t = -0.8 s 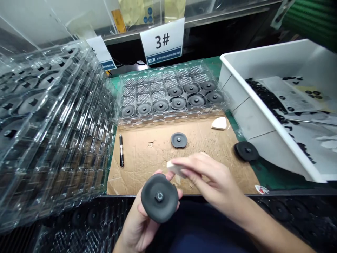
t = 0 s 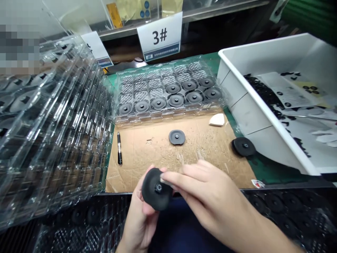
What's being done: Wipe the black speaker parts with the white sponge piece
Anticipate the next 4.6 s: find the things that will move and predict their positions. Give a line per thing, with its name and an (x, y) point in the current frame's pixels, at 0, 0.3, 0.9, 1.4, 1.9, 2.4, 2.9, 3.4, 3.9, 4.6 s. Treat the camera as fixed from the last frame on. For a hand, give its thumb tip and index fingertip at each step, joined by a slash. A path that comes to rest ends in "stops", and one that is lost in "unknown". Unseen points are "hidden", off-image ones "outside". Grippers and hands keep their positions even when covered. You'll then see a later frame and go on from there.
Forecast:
white wedge sponge: (166, 180) (178, 221) (151, 187) (175, 206) (171, 184) (175, 180) (148, 205) (166, 184) (162, 166) (156, 172)
black oval speaker part: (157, 189) (155, 189) (159, 192) (159, 197) (147, 195) (145, 180) (152, 186) (171, 209) (161, 204) (149, 199)
left hand: (144, 206)/(151, 172) (151, 209)/(150, 168) (152, 208)/(154, 170) (149, 206)/(156, 175) (128, 207)/(145, 173) (141, 190)/(140, 167) (152, 199)/(151, 173) (160, 219)/(164, 180) unknown
right hand: (173, 181)/(156, 179) (184, 208)/(168, 201) (180, 204)/(160, 188) (179, 202)/(162, 203) (175, 176)/(168, 173) (176, 180)/(167, 179) (156, 201)/(140, 197) (184, 202)/(166, 193) (167, 170)/(153, 167) (171, 172)/(163, 172)

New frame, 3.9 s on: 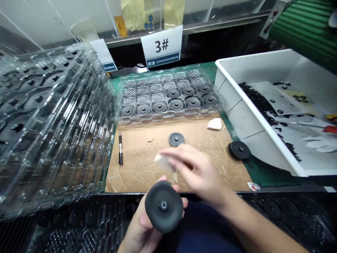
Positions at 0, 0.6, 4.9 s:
white wedge sponge: (164, 162) (157, 170) (161, 170)
black oval speaker part: (162, 197) (151, 192) hidden
right hand: (169, 165)/(156, 163) (172, 170)/(164, 170) (171, 171)/(166, 159)

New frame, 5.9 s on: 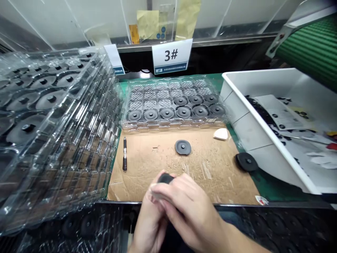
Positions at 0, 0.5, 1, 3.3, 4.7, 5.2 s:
white wedge sponge: (156, 193) (197, 199) hidden (193, 178) (182, 182) (193, 195)
black oval speaker part: (164, 182) (182, 204) (189, 222) (199, 206) (181, 203) (165, 187)
left hand: (159, 190)/(161, 174) (172, 219)/(173, 182) (177, 227)/(190, 197) (195, 205)/(195, 186) (176, 203)/(176, 180) (153, 189)/(158, 172)
right hand: (167, 197)/(154, 190) (202, 201)/(187, 195) (186, 205)/(167, 205) (209, 182)/(191, 186) (201, 191)/(181, 187) (194, 193)/(186, 185)

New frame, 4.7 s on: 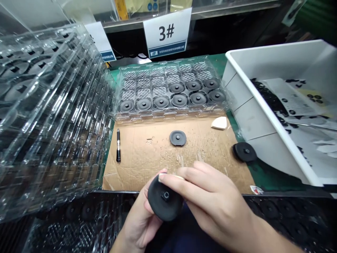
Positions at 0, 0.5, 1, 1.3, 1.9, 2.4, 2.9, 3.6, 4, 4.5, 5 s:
white wedge sponge: (163, 178) (183, 187) (174, 187) (169, 192) (185, 175) (184, 171) (182, 200) (178, 168) (190, 172) (190, 187) (182, 195)
black oval speaker part: (165, 197) (152, 180) (154, 183) (154, 187) (150, 176) (154, 185) (155, 196) (156, 186) (150, 187) (155, 192) (153, 204)
left hand: (159, 198)/(162, 173) (139, 183)/(146, 165) (143, 187)/(146, 166) (147, 187)/(148, 168) (136, 177)/(148, 162) (139, 193)/(147, 167) (147, 206)/(152, 173) (145, 205)/(148, 168) (144, 207)/(143, 166) (153, 219)/(148, 171) (153, 224)/(145, 175)
right hand: (184, 186)/(164, 181) (184, 184)/(177, 177) (180, 179)/(168, 176) (173, 184)/(162, 186) (186, 169)/(180, 165) (188, 179)/(175, 168) (191, 197)/(168, 190) (184, 191)/(165, 182) (193, 173)/(183, 168) (189, 186)/(181, 169) (184, 180)/(172, 181)

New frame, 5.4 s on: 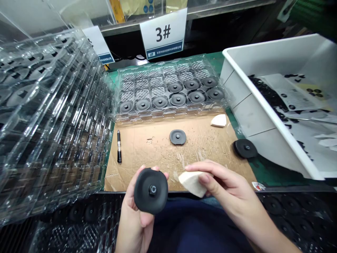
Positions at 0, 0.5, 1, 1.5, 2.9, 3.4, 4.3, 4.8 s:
white wedge sponge: (194, 183) (171, 196) (166, 190) (163, 178) (174, 212) (148, 181) (162, 164) (162, 164)
black oval speaker part: (151, 191) (155, 193) (152, 187) (158, 195) (160, 199) (161, 197) (162, 195) (165, 215)
left hand: (149, 213)/(144, 169) (156, 210)/(146, 170) (152, 208)/(144, 167) (154, 213)/(147, 170) (154, 210)/(158, 176) unknown
right hand: (192, 176)/(182, 172) (174, 193)/(160, 191) (174, 191)/(160, 182) (182, 187)/(167, 176) (175, 203)/(160, 202) (161, 180)/(148, 183) (176, 173)/(170, 171) (171, 219)/(168, 212)

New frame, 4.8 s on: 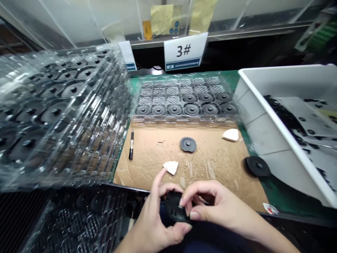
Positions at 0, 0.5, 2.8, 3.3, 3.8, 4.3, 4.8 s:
white wedge sponge: (171, 167) (171, 167) (171, 167) (171, 167) (171, 167) (170, 167) (141, 176)
black oval speaker part: (178, 209) (142, 226) hidden hidden hidden hidden hidden
black oval speaker part: hidden hidden (271, 89) (287, 84) (218, 128) (138, 179) (147, 169)
left hand: (188, 223)/(166, 168) (130, 216)/(136, 231) unknown
right hand: (185, 212)/(181, 207) (156, 201)/(151, 198) (274, 87)/(277, 85) (275, 88)/(297, 68) unknown

